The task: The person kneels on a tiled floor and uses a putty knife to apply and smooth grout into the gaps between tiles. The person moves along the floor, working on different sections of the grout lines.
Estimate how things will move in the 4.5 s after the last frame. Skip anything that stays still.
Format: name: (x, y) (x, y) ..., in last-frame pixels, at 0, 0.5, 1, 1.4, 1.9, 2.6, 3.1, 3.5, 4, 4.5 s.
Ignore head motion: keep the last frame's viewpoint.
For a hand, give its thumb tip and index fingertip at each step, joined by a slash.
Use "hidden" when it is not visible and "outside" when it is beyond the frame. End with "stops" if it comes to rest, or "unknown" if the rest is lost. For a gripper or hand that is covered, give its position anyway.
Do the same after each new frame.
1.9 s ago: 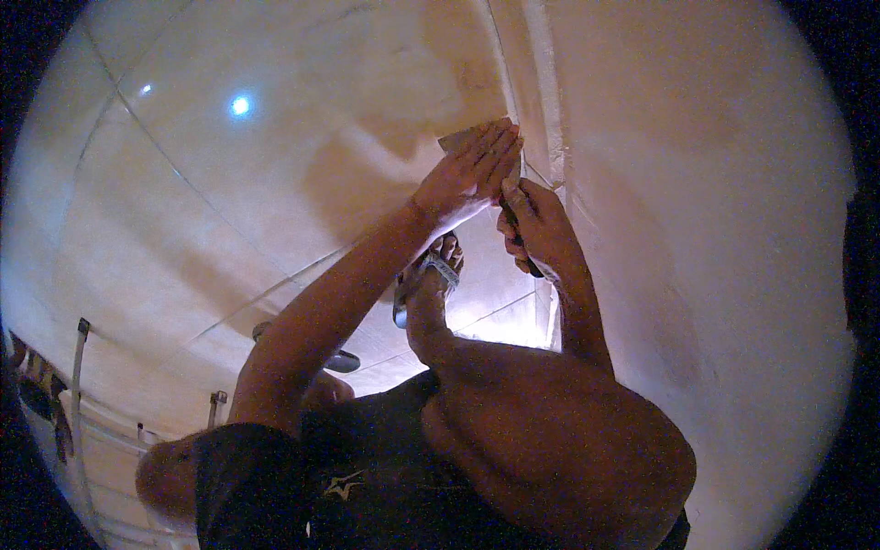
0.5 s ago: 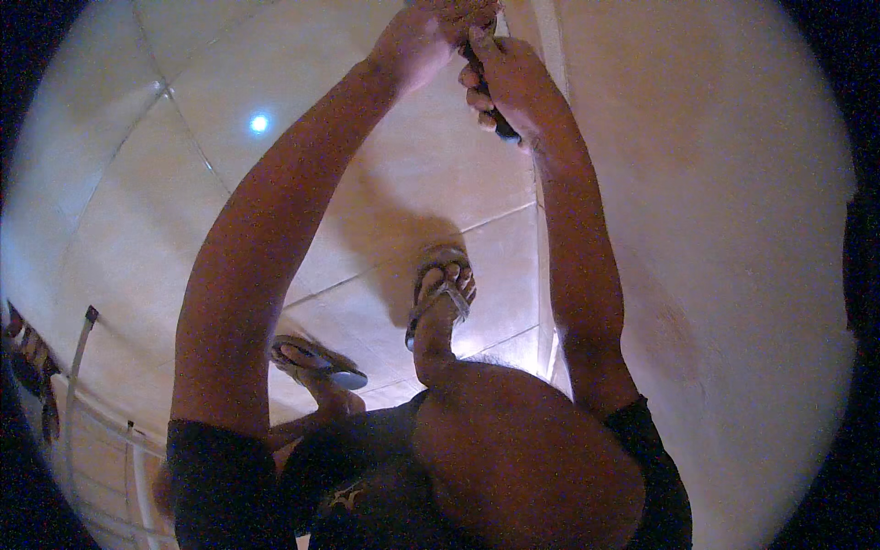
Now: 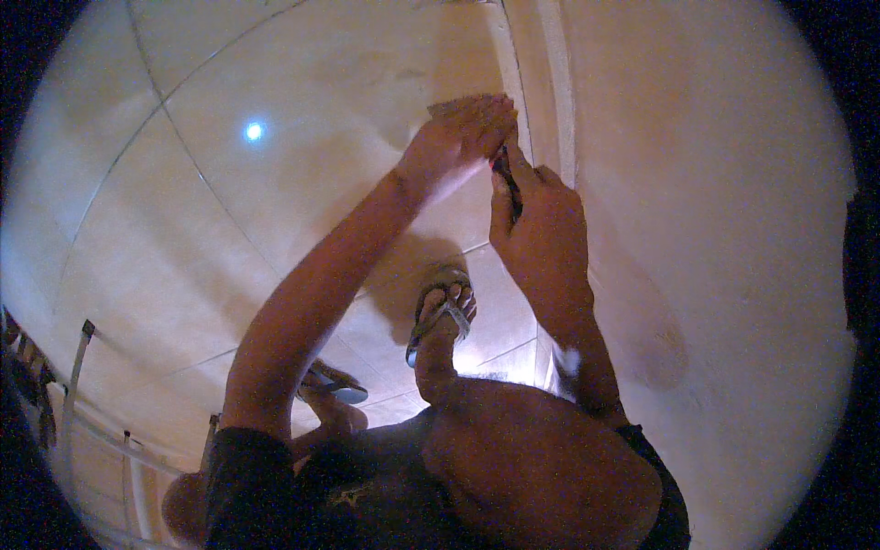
putty knife with black and red handle: (495, 151) (476, 6) (467, 44) outside outside (458, 19) outside outside (439, 155) (417, 3)
left hand: (494, 147)/(511, 118) outside (465, 35)/(489, 5) outside outside (314, 121)/(312, 78) (324, 121)/(309, 88) (328, 122)/(315, 91) (323, 117)/(306, 85) (322, 119)/(307, 88)
right hand: (502, 181)/(514, 140) (469, 26)/(483, 23) (466, 70)/(480, 49) outside (462, 9)/outside (466, 61)/(472, 33) (454, 8)/outside outside (453, 200)/(444, 164) (426, 54)/(425, 22)

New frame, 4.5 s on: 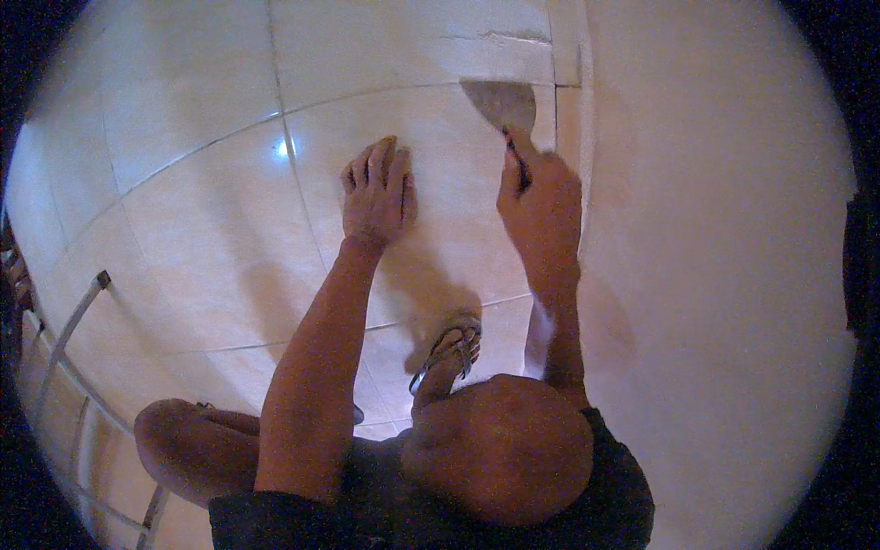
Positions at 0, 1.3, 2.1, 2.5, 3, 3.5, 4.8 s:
putty knife with black and red handle: (510, 124) (543, 82) (511, 93) outside outside (484, 178) (576, 240)
left hand: (406, 178)/(401, 150) (408, 182)/(406, 153) (413, 182)/(414, 153) (408, 183)/(408, 152) (414, 174)/(412, 142) (372, 145)/(363, 125) (310, 141)/(305, 123)
right hand: (507, 164)/(511, 138) (545, 102)/(547, 94) (513, 116)/(515, 104) outside/(506, 3) (459, 4)/(475, 4) (467, 192)/(470, 184) (579, 256)/(585, 242)

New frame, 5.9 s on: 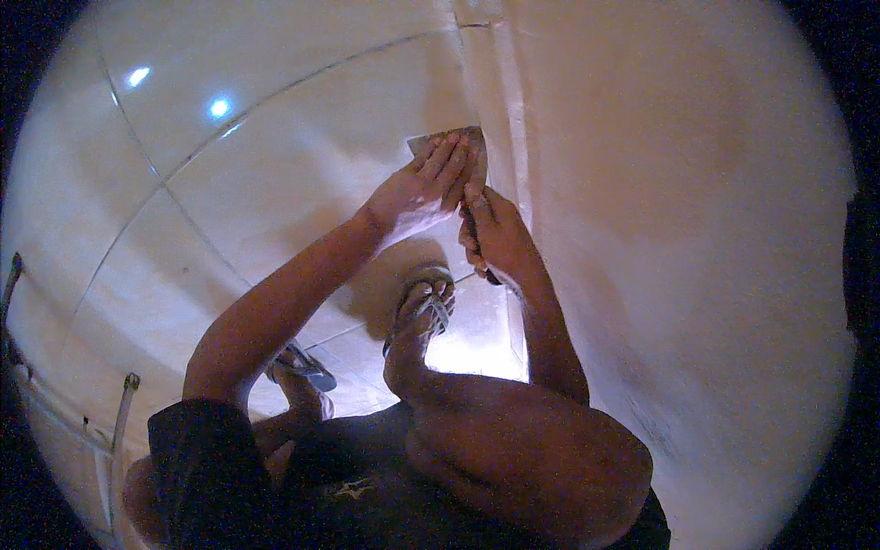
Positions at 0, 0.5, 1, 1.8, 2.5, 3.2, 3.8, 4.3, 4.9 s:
putty knife with black and red handle: (470, 186) (446, 279) (421, 174) (493, 295) (433, 89) (437, 85) (445, 75) (431, 72) (416, 41)
left hand: (447, 192)/(466, 156) (435, 289)/(454, 251) (411, 187)/(433, 140) (480, 301)/(495, 273) (427, 94)/(446, 59) (427, 73)/(445, 46) (438, 67)/(461, 39) (420, 72)/(440, 41) (405, 43)/(427, 9)
right hand: (468, 188)/(465, 216) (451, 284)/(446, 296) (419, 185)/(416, 204) (495, 301)/(495, 316) (437, 119)/(449, 92) (436, 94)/(446, 84) (446, 98)/(455, 86) (427, 100)/(438, 89) (414, 66)/(423, 47)

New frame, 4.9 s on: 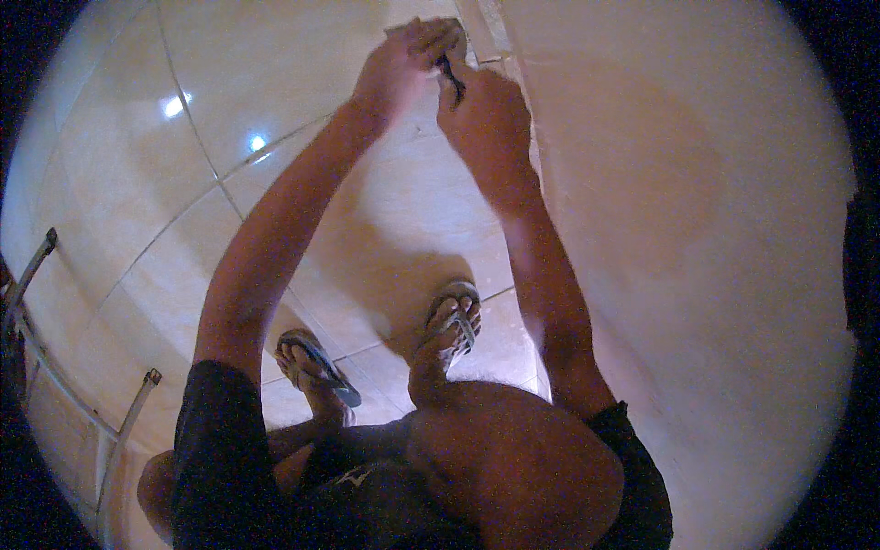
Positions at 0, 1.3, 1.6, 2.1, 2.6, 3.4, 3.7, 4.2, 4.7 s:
putty knife with black and red handle: (443, 62) (424, 149) (431, 156) (410, 186) (326, 212) (285, 352) (284, 347) (255, 308) (262, 334)
left hand: (434, 66)/(452, 33) (424, 144)/(436, 105) (429, 166)/(441, 133) (412, 182)/(424, 151) (318, 283)/(298, 237) (288, 375)/(283, 360) (284, 358)/(255, 343) (253, 298)/(237, 281) (259, 320)/(241, 306)
right hand: (442, 83)/(450, 66) (427, 177)/(431, 139) (435, 215)/(442, 169) (409, 227)/(408, 196) (340, 242)/(334, 211) (297, 368)/(305, 355) (283, 353)/(309, 355) (238, 307)/(254, 319) (251, 334)/(264, 348)

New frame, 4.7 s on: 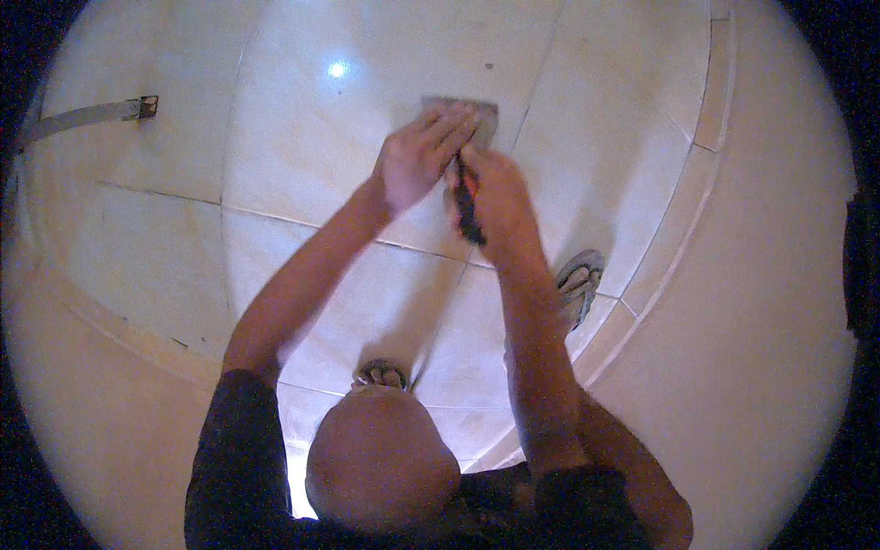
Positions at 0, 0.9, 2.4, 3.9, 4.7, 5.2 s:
putty knife with black and red handle: (461, 154) (502, 141) (495, 377) (544, 334) (533, 325) (526, 408)
left hand: (453, 142)/(476, 110) (491, 139)/(510, 106) (490, 392)/(512, 379) (544, 324)/(570, 316) (534, 317)/(565, 309) (520, 410)/(534, 398)
right hand: (464, 140)/(452, 167) (496, 134)/(498, 146) (482, 392)/(480, 378) (552, 343)/(542, 345) (536, 333)/(526, 323) (524, 419)/(527, 415)

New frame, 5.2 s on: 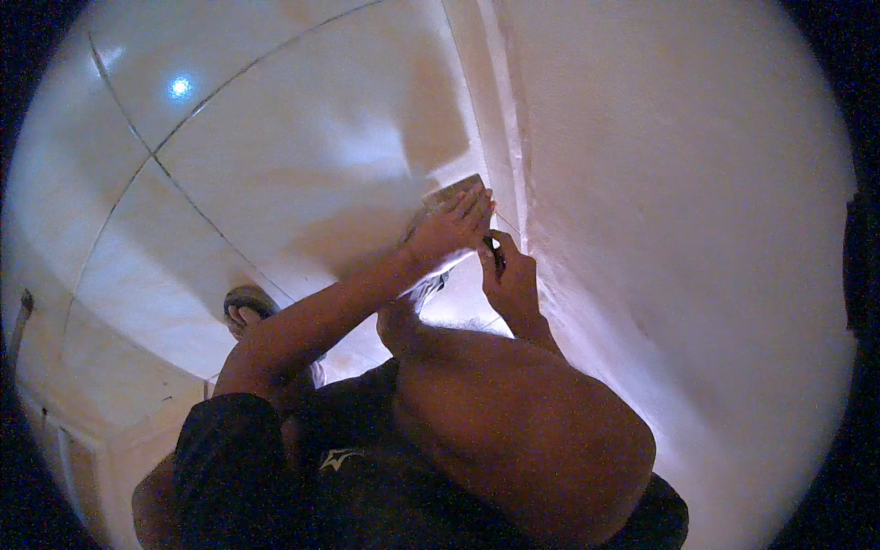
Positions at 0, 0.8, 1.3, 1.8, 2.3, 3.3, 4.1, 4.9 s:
putty knife with black and red handle: (481, 227) (469, 166) (464, 162) (466, 169) (455, 126) (449, 105) (448, 119) (444, 103)
left hand: (479, 235)/(488, 206) (467, 187)/(475, 158) (456, 165)/(466, 146) (465, 180)/(475, 156) (456, 132)/(467, 108) (442, 116)/(459, 83) (441, 128)/(457, 97) (440, 112)/(455, 82)
right hand: (482, 246)/(488, 236) (471, 189)/(473, 179) (464, 179)/(466, 172) (472, 187)/(474, 176) (464, 148)/(463, 143) (453, 131)/(469, 91) (453, 143)/(466, 98) (447, 131)/(456, 82)

